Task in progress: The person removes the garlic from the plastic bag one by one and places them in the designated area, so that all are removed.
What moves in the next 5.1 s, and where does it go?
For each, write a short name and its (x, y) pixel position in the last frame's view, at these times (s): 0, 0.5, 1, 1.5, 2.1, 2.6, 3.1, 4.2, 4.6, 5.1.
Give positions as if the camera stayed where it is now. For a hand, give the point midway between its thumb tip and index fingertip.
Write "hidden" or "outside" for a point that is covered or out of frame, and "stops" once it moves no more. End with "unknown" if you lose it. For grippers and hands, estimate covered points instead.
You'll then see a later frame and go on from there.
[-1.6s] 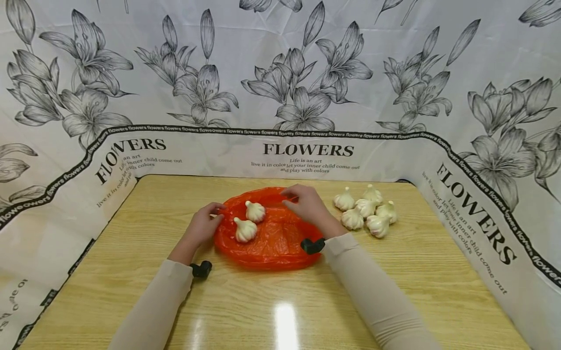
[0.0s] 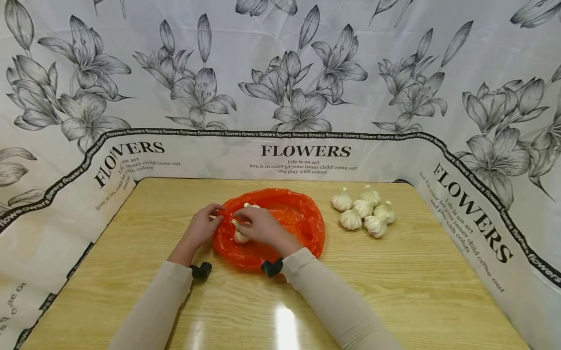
white garlic bulb: (242, 234) (241, 236) (243, 236) (248, 234) (262, 225) (282, 221) (303, 220) (346, 220) (354, 225) (360, 233)
right hand: (243, 222) (242, 226) (245, 228) (252, 225) (268, 217) (289, 213) (310, 210) (354, 210) (364, 215) (369, 222)

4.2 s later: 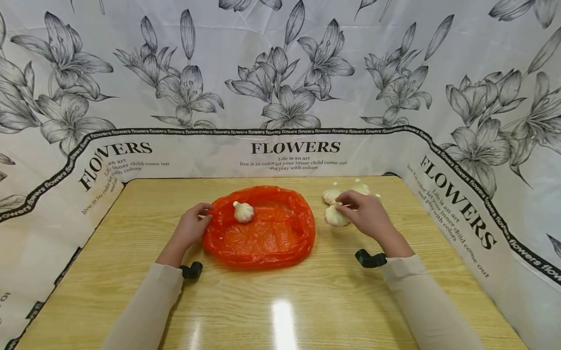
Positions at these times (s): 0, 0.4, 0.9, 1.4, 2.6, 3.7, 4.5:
white garlic bulb: (337, 215) (344, 219) (351, 227) (353, 229) stops
right hand: (344, 204) (354, 209) (360, 216) (361, 218) (351, 216) (307, 205) (282, 200)

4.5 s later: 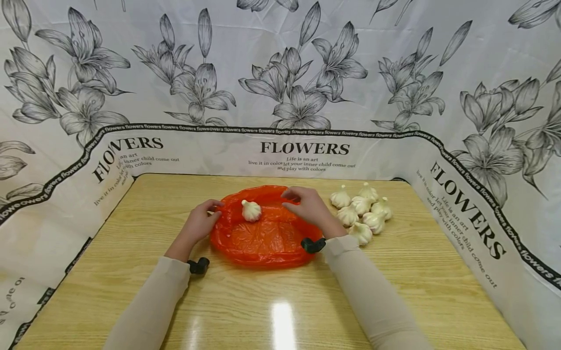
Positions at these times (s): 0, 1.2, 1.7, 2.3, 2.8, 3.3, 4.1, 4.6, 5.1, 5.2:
white garlic bulb: (252, 211) (252, 211) (251, 212) (250, 213) (256, 214) (263, 212) (283, 204) (302, 200) (322, 200) (326, 200)
right hand: (290, 201) (263, 202) (254, 202) (254, 205) (260, 204) (268, 203) (290, 195) (310, 190) (331, 189) (336, 190)

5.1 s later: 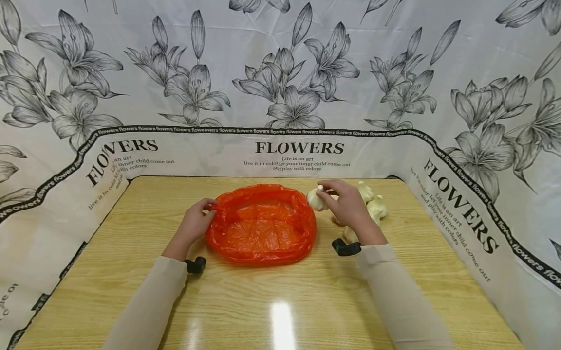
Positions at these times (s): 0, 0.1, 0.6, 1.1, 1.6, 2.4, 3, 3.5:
white garlic bulb: (317, 199) (321, 199) (341, 199) (363, 200) (383, 203) (395, 208) (392, 221) (390, 224)
right hand: (326, 188) (330, 188) (351, 190) (374, 190) (397, 191) (409, 195) (405, 208) (401, 212)

